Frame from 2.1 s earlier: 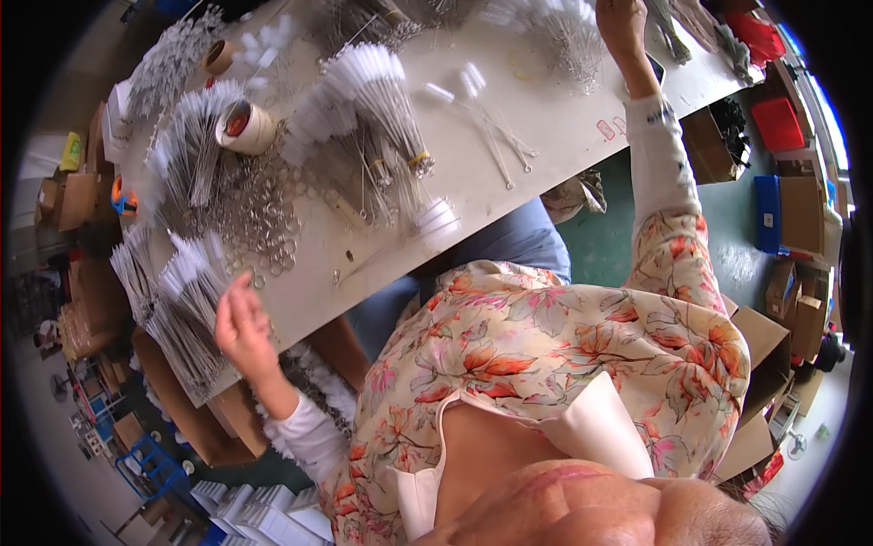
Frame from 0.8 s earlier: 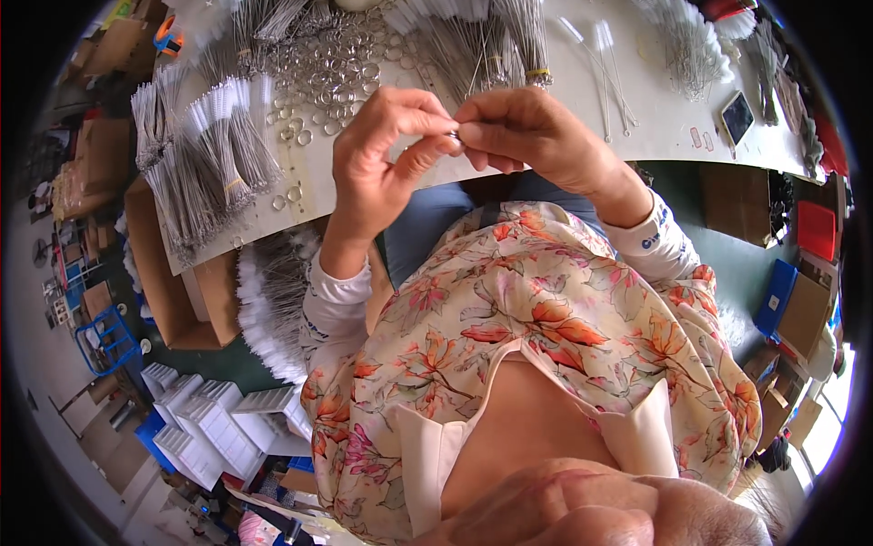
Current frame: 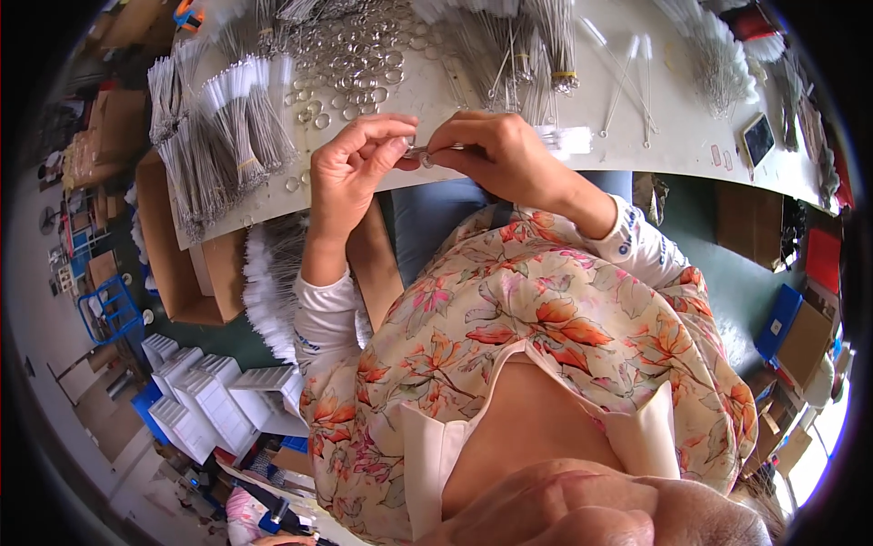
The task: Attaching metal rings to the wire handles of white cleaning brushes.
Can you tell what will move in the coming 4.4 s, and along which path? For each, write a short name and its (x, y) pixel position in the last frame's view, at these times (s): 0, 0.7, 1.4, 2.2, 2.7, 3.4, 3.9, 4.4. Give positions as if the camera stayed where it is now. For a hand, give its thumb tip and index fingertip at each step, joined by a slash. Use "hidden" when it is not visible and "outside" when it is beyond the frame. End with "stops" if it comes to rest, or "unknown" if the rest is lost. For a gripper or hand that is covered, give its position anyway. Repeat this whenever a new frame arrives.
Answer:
white brush set on a metal ring: (498, 142) (446, 128) (396, 150) (466, 126) hidden hidden hidden hidden
bunch of white wire brushes: (525, 143) (428, 115) (392, 145) (412, 171) hidden hidden hidden hidden
left hand: (401, 138)/(409, 127) (404, 130)/(405, 85) (358, 117)/(376, 94) (398, 173)/(405, 172) (384, 275)/(376, 265) (229, 33)/(228, 42) (190, 21)/(195, 23) outside
right hand: (444, 158)/(440, 149) (435, 118)/(425, 114) (422, 129)/(414, 114) (394, 170)/(386, 164) (450, 169)/(447, 170) outside outside unknown

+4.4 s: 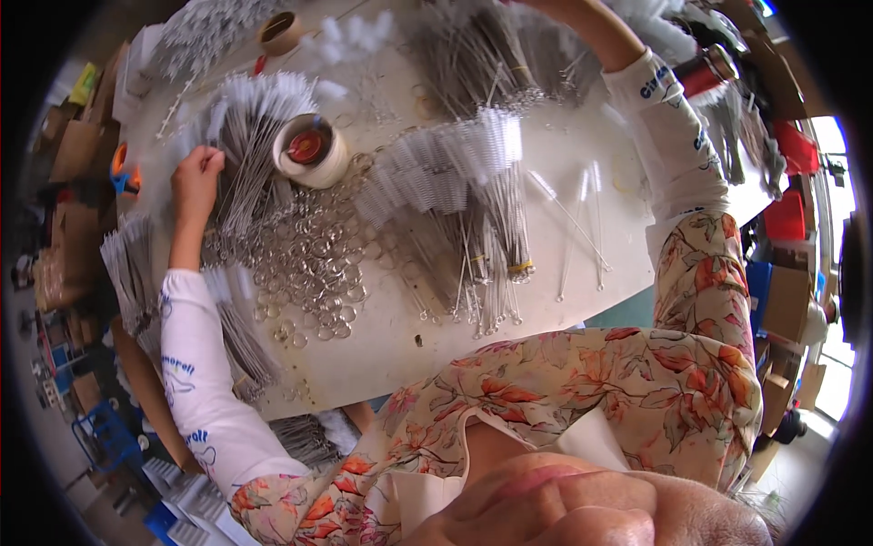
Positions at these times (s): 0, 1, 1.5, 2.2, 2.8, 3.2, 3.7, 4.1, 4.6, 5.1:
bunch of white wire brushes: hidden hidden hidden (444, 383) (572, 275) (598, 278) (487, 389) (483, 408) (404, 452) (380, 451)
metal split ring: hidden hidden hidden hidden hidden hidden (365, 363) (383, 423) (374, 441) (371, 431)
left hand: (218, 153)/(214, 156) (200, 344)/(222, 329) (233, 355)/(257, 348) (458, 313)/(457, 303) (448, 359)/(447, 349) (394, 306)/(390, 300) (345, 364)/(356, 351) (373, 416)/(372, 399) (375, 431)/(363, 426) (361, 422)/(353, 415)
right hand: outside (578, 22)/(576, 14) outside (489, 285)/(458, 284) (517, 308)/(518, 307) (523, 300)/(522, 301) (431, 370)/(426, 361) (419, 420)/(405, 427) (413, 437)/(403, 428) (381, 426)/(381, 413)

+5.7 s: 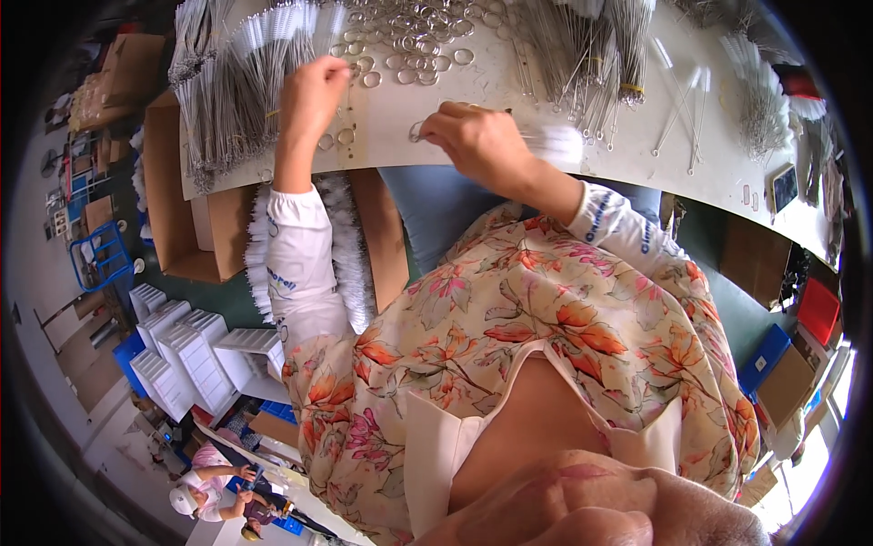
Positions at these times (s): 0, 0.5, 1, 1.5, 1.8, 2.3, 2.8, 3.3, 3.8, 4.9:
bunch of white wire brushes: (505, 139) (499, 118) (499, 118) (499, 118) (499, 118) (499, 118) (499, 118) (499, 118) (499, 118) (479, 121)
metal split ring: (417, 132) (400, 119) (400, 119) (400, 119) (400, 119) (400, 119) (400, 119) (400, 119) hidden (410, 113)
bunch of white wire brushes: hidden hidden hidden hidden hidden hidden hidden (535, 38) (582, 47) (571, 133)
left hand: (359, 72)/(355, 66) (323, 54)/(320, 59) (217, 86)/(208, 98) (212, 109)/(205, 115) (206, 112)/(203, 116) (174, 124)/(174, 121) (278, 49)/(301, 43) (567, 40)/(560, 25) (562, 69)/outside (405, 112)/(404, 107)
right hand: (437, 136)/(429, 131) outside outside (679, 92)/(686, 94) (711, 71)/(713, 71) (753, 85)/(757, 96) (787, 85)/(789, 87) (620, 71)/(585, 23) (598, 59)/(577, 68) (480, 145)/(478, 142)

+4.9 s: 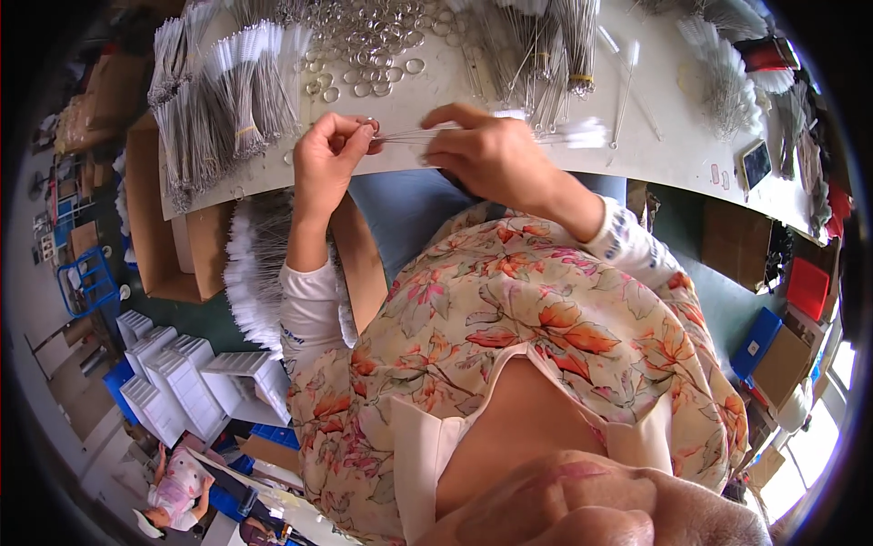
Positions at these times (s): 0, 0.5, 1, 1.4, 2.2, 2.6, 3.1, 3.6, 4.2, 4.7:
bunch of white wire brushes: (443, 132) (409, 117) (423, 104) (416, 104) (386, 142) (282, 184) hidden hidden hidden hidden
metal split ring: (371, 128) (371, 113) (369, 78) (361, 56) (329, 102) (236, 182) hidden hidden hidden hidden
bunch of white wire brushes: (532, 138) (438, 121) (401, 57) (382, 80) (373, 151) (261, 213) hidden hidden hidden hidden
left hand: (365, 128)/(364, 123) (360, 116)/(373, 90) (361, 89)/(361, 37) (341, 65)/(353, 9) (310, 106)/(336, 101) (222, 152)/(245, 136) (315, 246)/(317, 246) (357, 206)/(359, 192) (246, 16)/(237, 26) outside
right hand: (438, 157)/(437, 154) (428, 129)/(422, 127) (414, 61)/(401, 70) (390, 67)/(382, 61) (360, 109)/(350, 103) (309, 166)/(295, 143) (429, 164)/(422, 162) (441, 153)/(434, 151) outside outside

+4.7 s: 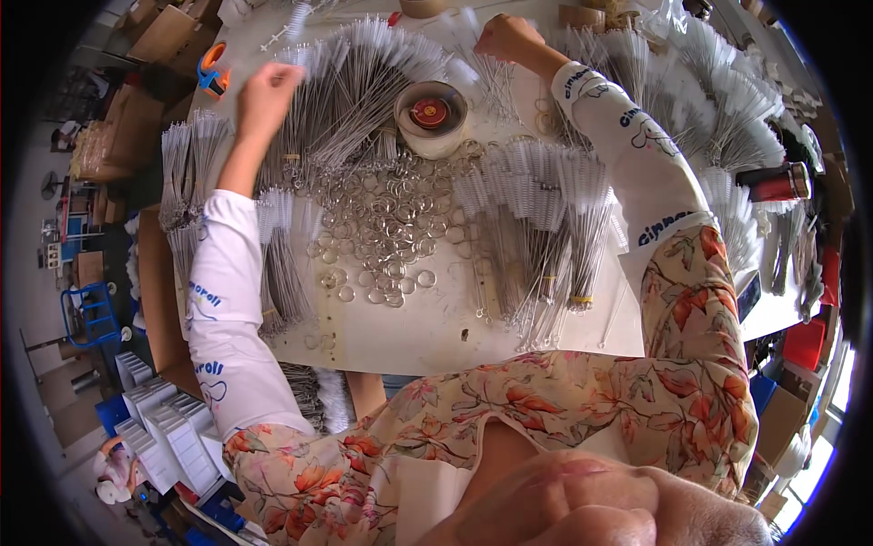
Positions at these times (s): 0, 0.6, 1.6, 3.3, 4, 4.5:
bunch of white wire brushes: hidden hidden hidden (468, 364) (447, 408) (549, 352)
left hand: (297, 72)/(289, 74) (319, 84)/(316, 87) (207, 236)/(224, 222) (475, 336)/(480, 338) (445, 408)/(440, 403) (425, 265)/(419, 257)
right hand: (474, 45)/(484, 43) (552, 42)/(558, 42) (652, 92)/(654, 97) (508, 299)/(482, 301) (451, 413)/(451, 415) (493, 346)/(490, 338)

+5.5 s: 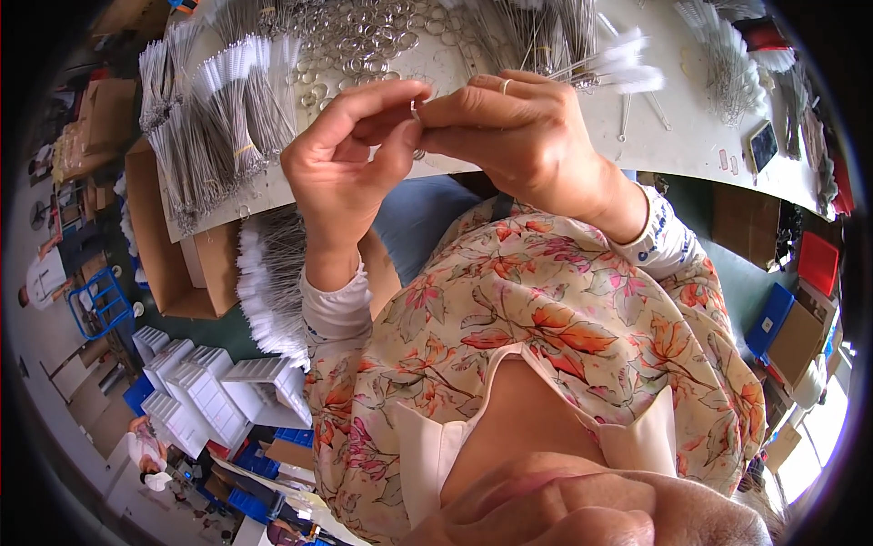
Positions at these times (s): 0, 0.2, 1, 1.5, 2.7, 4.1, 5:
bunch of white wire brushes: (552, 79) (454, 89) (493, 131) (498, 142) (380, 131) (424, 132) (437, 130)
metal split ring: (413, 109) (396, 116) (420, 103) (415, 112) (331, 135) (342, 154) (359, 116)
left hand: (416, 124)/(412, 88) (396, 125)/(387, 90) (410, 121)/(416, 79) (404, 123)/(407, 84) (305, 64)/(311, 62) (316, 159)/(325, 134) (289, 81)/(281, 86)
right hand: (455, 143)/(433, 138) (467, 99)/(451, 88) (445, 103)/(431, 105) (436, 121)/(424, 124) (349, 147)/(346, 143) (364, 162)/(352, 154) (484, 7)/(493, 4)

